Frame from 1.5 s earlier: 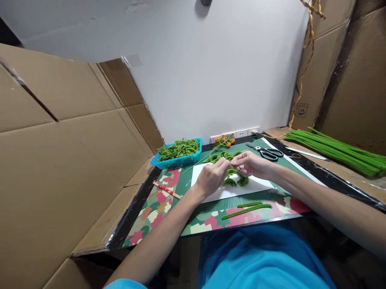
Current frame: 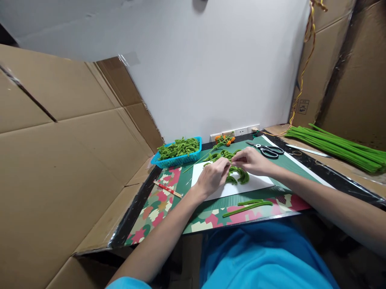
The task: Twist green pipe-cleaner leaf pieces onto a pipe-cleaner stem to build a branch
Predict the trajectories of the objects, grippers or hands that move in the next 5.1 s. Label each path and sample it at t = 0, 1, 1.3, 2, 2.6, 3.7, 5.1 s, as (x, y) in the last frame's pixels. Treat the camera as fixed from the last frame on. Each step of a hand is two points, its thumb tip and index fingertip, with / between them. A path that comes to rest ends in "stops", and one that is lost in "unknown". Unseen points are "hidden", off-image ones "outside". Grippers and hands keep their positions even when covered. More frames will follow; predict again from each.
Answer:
small green pipe-cleaner leaf piece: (231, 163) (232, 161) (232, 163) (230, 161) hidden (215, 188) (215, 188)
left hand: (229, 168)/(230, 169) (231, 164)/(231, 167) (231, 166)/(232, 167) (228, 163)/(227, 163) (224, 166)/(222, 168) (199, 153)/(196, 162) (184, 175)/(185, 174)
right hand: (230, 163)/(234, 169) (234, 163)/(238, 166) (234, 162)/(239, 167) (233, 161)/(235, 165) (233, 165)/(231, 166) (260, 138)/(259, 140) (309, 128)/(311, 130)

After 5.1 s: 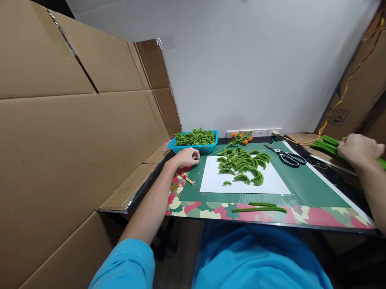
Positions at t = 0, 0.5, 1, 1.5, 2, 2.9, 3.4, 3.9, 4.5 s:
long green pipe cleaner: hidden (338, 137) (333, 129) (299, 136) (314, 134) (330, 126) (331, 136) (286, 125) (253, 135)
left hand: (196, 162)/(197, 162) (199, 162)/(199, 161) (198, 155)/(199, 154) (199, 153)/(198, 152) (202, 148)/(199, 151) (201, 147)/(199, 150) (201, 146)/(199, 150) (211, 142)/(212, 138) (230, 144)/(226, 153)
right hand: (339, 140)/(341, 143) (338, 136)/(339, 136) (326, 129)/(327, 127) (299, 134)/(293, 133) (310, 136)/(305, 134) (335, 132)/(331, 123) (331, 127)/(326, 134) (291, 128)/(286, 126) (261, 136)/(260, 144)

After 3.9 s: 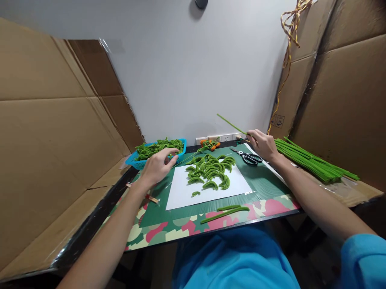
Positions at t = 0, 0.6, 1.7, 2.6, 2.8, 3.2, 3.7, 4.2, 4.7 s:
long green pipe cleaner: (244, 133) (216, 146) (220, 164) (220, 168) (221, 168) (221, 170) (221, 171) (221, 175) (220, 179)
left hand: (177, 157)/(178, 152) (196, 157)/(194, 166) (220, 168)/(223, 174) (228, 185)/(227, 183) (227, 184)/(227, 183) (227, 182)/(227, 182) (228, 190)/(227, 185) (228, 194)/(227, 189) (228, 197)/(227, 193)
right hand: (248, 136)/(245, 135) (223, 147)/(224, 154) (218, 148)/(210, 149) (217, 157)/(208, 152) (217, 158)/(209, 153) (216, 159)/(208, 154) (222, 144)/(213, 158) (218, 154)/(210, 158) (218, 155)/(210, 158)

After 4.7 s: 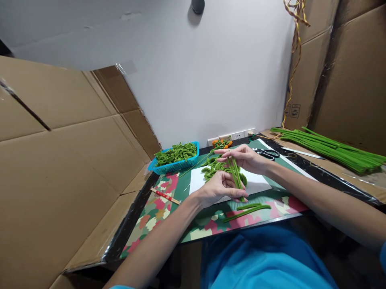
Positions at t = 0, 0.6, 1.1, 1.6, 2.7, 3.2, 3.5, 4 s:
long green pipe cleaner: (236, 176) (237, 174) (237, 173) (237, 173) (221, 157) (218, 155) (223, 158) (231, 152)
left hand: (246, 193)/(245, 189) (246, 196)/(245, 192) (246, 198)/(245, 193) (246, 194)/(244, 191) (219, 157)/(215, 158) (226, 160)/(224, 166) (227, 162)/(228, 168) (225, 160)/(223, 165)
right hand: (231, 152)/(224, 157) (231, 149)/(232, 154) (233, 152)/(227, 151) (232, 150)/(230, 149) (232, 157)/(232, 158) (226, 168)/(228, 174) (226, 159)/(224, 159) (230, 152)/(231, 154)

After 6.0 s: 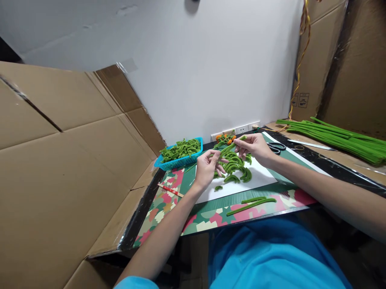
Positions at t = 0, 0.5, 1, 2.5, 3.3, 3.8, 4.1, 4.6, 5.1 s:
long green pipe cleaner: (229, 148) (224, 150) (224, 152) (226, 151) (228, 156) (230, 158) (231, 160) (228, 156) (227, 156)
left hand: (222, 151)/(220, 156) (219, 148)/(219, 151) (223, 153)/(220, 153) (224, 153)/(223, 157) (229, 158)/(227, 161) (230, 160)/(230, 163) (232, 162)/(231, 165) (227, 155)/(226, 161) (227, 156)/(225, 160)
right hand: (234, 141)/(234, 146) (232, 148)/(231, 148) (231, 153)/(229, 152) (228, 153)/(233, 162) (232, 160)/(232, 163) (233, 163)/(233, 166) (234, 164)/(234, 168) (234, 157)/(229, 159) (232, 159)/(229, 162)

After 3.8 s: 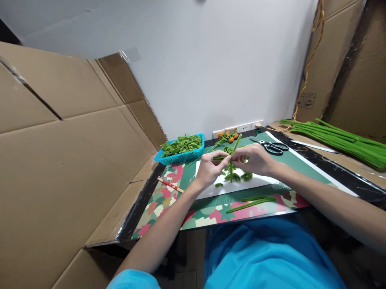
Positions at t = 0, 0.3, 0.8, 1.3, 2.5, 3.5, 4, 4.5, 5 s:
right hand: (234, 161)/(234, 164) (236, 162)/(235, 166) (236, 155)/(231, 156) (234, 156)/(231, 159) (234, 156)/(232, 157) (229, 156)/(234, 163) (236, 154)/(231, 155) (227, 154)/(234, 162) (229, 157)/(234, 161)

